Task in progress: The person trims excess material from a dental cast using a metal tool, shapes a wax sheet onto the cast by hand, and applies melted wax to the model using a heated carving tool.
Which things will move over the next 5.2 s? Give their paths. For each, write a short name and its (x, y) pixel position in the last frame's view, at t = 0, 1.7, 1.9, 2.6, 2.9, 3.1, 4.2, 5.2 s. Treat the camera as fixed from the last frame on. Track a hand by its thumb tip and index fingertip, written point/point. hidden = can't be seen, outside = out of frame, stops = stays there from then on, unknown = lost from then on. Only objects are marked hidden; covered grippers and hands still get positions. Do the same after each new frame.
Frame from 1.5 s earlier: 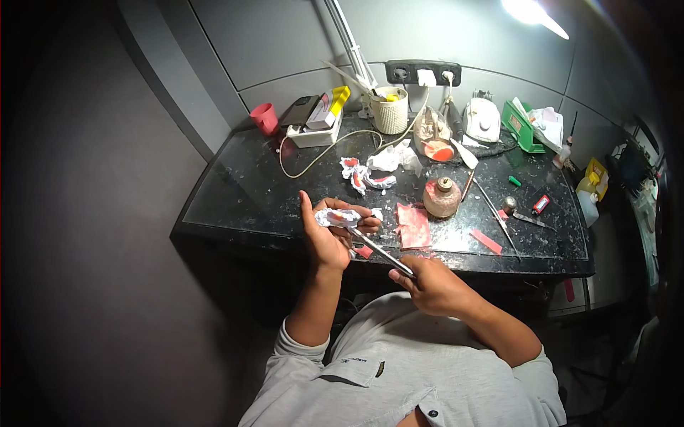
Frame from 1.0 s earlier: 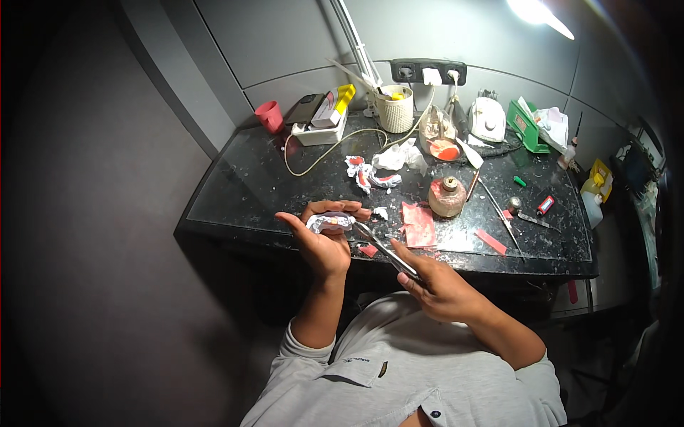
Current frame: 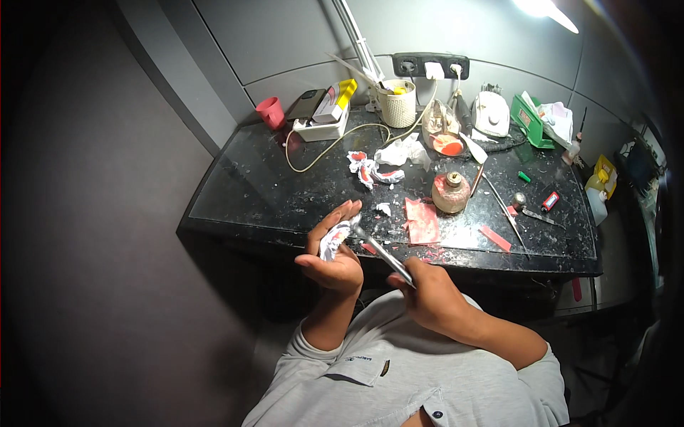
white dental cast with red wax: (335, 239) (335, 234) (335, 234) (334, 240) (341, 240) (342, 238) hidden (353, 231)
left hand: (294, 259)/(339, 211) (280, 214)/(339, 220) (281, 215)/(341, 222) (281, 221)/(340, 230) (288, 215)/(342, 228) (293, 210)/(345, 224) (305, 202)/(362, 224) (310, 195)/(369, 207)
right hand: (392, 280)/(403, 265) (401, 281)/(401, 252) (399, 282)/(407, 271) (406, 278)/(411, 260) (405, 280)/(413, 274) (403, 276)/(413, 270) (402, 277)/(417, 273) (400, 273)/(418, 267)

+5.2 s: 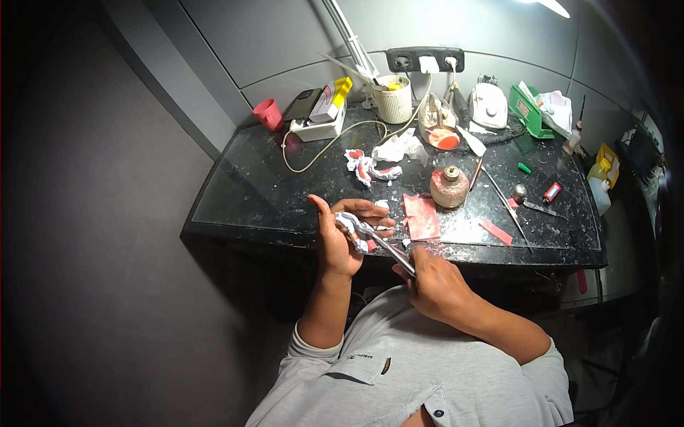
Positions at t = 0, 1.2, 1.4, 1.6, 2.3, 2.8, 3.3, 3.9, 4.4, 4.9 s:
white dental cast with red wax: (352, 230) (371, 195) (373, 195) (376, 197) (385, 205) (366, 201) (374, 201) (376, 205) (371, 209) (367, 213)
metal plaster nippers: (393, 253) (413, 226) (412, 227) (413, 230) (416, 230) (417, 226) (409, 234) (415, 223) (419, 230) (415, 238)
left hand: (308, 195)/(366, 205) (371, 205)/(380, 217) (375, 207)/(382, 218) (377, 211)/(385, 213) (381, 215)/(386, 218) (350, 201)/(376, 206) (370, 211)/(376, 220) (379, 210)/(372, 198) (379, 214)/(369, 200) (381, 217)/(365, 197)
right hand: (400, 270)/(418, 263) (423, 252)/(430, 233) (423, 254)/(427, 222) (419, 254)/(429, 233) (422, 251)/(427, 226) (423, 248)/(423, 227) (411, 256)/(418, 233) (418, 247)/(425, 247) (424, 251)/(422, 221) (422, 262)/(423, 226)

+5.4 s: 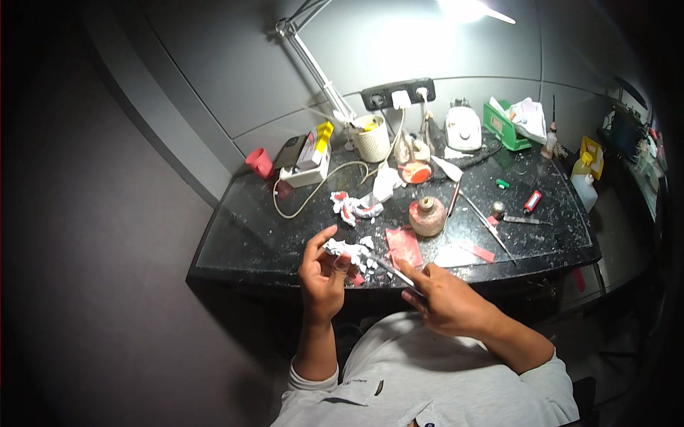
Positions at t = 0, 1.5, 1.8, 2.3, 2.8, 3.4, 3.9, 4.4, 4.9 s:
white dental cast with red wax: (345, 250) (342, 253) (345, 253) (343, 252) (343, 253) (333, 256) (335, 257) (334, 254) (329, 247)
metal plaster nippers: (397, 273) (390, 274) (390, 273) (391, 276) (391, 274) (385, 276) (390, 279) (391, 266) (482, 205)
left hand: (350, 250)/(339, 231) (347, 252)/(336, 237) (350, 251)/(336, 236) (348, 254)/(336, 239) (345, 253)/(333, 238) (330, 253)/(326, 232) (335, 254)/(332, 233) (330, 251)/(326, 231) (320, 244)/(314, 221)
right hand: (406, 294)/(402, 262) (400, 291)/(403, 267) (400, 293)/(402, 264) (397, 296)/(405, 278) (405, 291)/(414, 283) (399, 294)/(395, 259) (400, 301)/(400, 278) (400, 294)/(417, 285) (479, 217)/(487, 214)

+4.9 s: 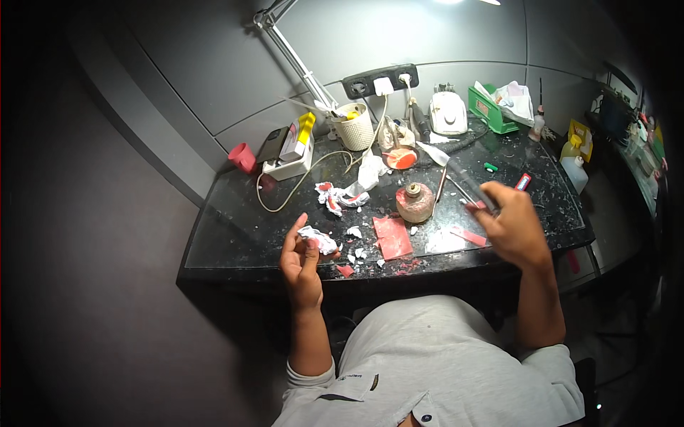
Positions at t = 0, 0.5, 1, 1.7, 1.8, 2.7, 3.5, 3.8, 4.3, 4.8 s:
white dental cast with red wax: (318, 239) (343, 229) (333, 209) (345, 179) (336, 178) (334, 173) (329, 172) stops
metal plaster nippers: (474, 190) (524, 183) (522, 185) (513, 195) stops
narrow pink wax strip: (468, 236) (468, 236) (468, 236) (468, 236) (468, 236) (468, 236) (468, 236) (466, 238) (452, 190) (423, 176)
left hand: (309, 236)/(302, 213) (335, 226)/(327, 209) (336, 211)/(323, 212) (330, 163)/(339, 161) (319, 163)/(329, 162) (321, 158)/(332, 157) (313, 157)/(327, 155) stops
right hand: (472, 203)/(480, 200) (524, 197)/(534, 187) (520, 201)/(528, 186) (457, 279)/(458, 243) (414, 338)/(427, 321) (386, 279)/(393, 263) (485, 241)/(491, 234) (482, 245)/(486, 236) (465, 194)/(466, 192) (430, 174)/(436, 168)

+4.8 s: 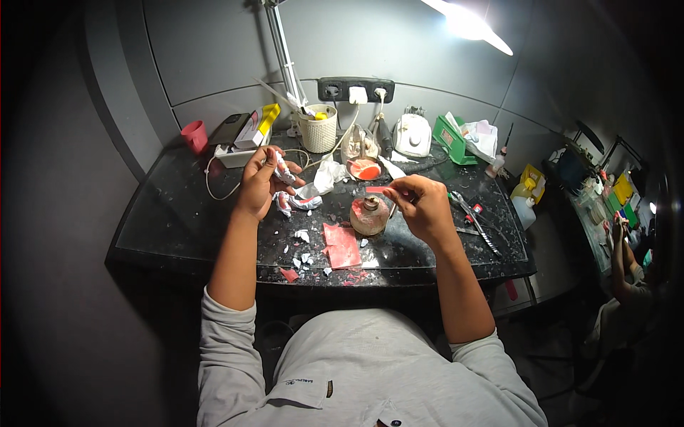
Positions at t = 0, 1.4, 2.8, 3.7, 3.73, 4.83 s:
white dental cast with red wax: (282, 169) (283, 166) (288, 167) (281, 156) (279, 157) (329, 222)
narrow pink wax strip: (381, 190) (387, 197) (376, 195) (380, 195) (379, 195) (351, 224)
left hand: (269, 145)/(282, 150) (271, 146)/(284, 150) (278, 150)/(295, 138) (280, 145)/(277, 132) (277, 146)/(276, 133) (326, 215)/(326, 198)
right hand: (387, 189)/(393, 184) (405, 190)/(406, 195) (392, 184)/(392, 194) (395, 192)/(395, 193) (397, 193)/(397, 194) (365, 225)/(364, 227)

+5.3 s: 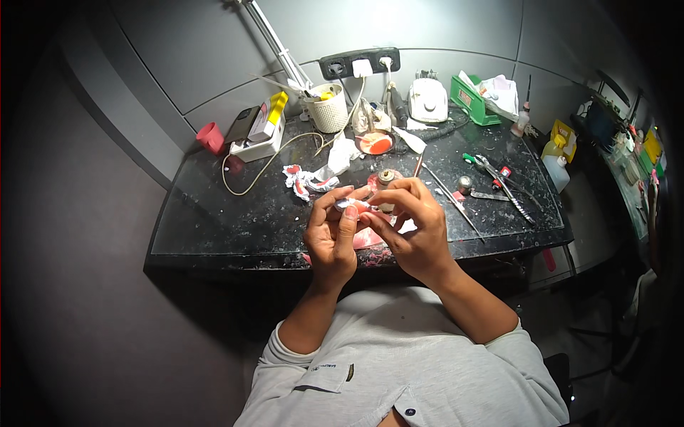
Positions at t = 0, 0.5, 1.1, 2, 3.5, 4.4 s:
white dental cast with red wax: (354, 206) (361, 214) (359, 213) (359, 217) (373, 233) (377, 234)
narrow pink wax strip: (363, 211) (365, 212) (362, 212) (361, 214) (375, 230) (379, 233)
left hand: (349, 206)/(347, 186) (352, 211)/(357, 187) (352, 205)/(353, 188) (356, 209)/(355, 189) (372, 242)/(366, 220) (362, 235)/(365, 224)
right hand: (372, 212)/(377, 199) (368, 211)/(369, 201) (373, 213)/(375, 204) (367, 221)/(375, 214) (382, 238)/(378, 221) (383, 241)/(381, 225)

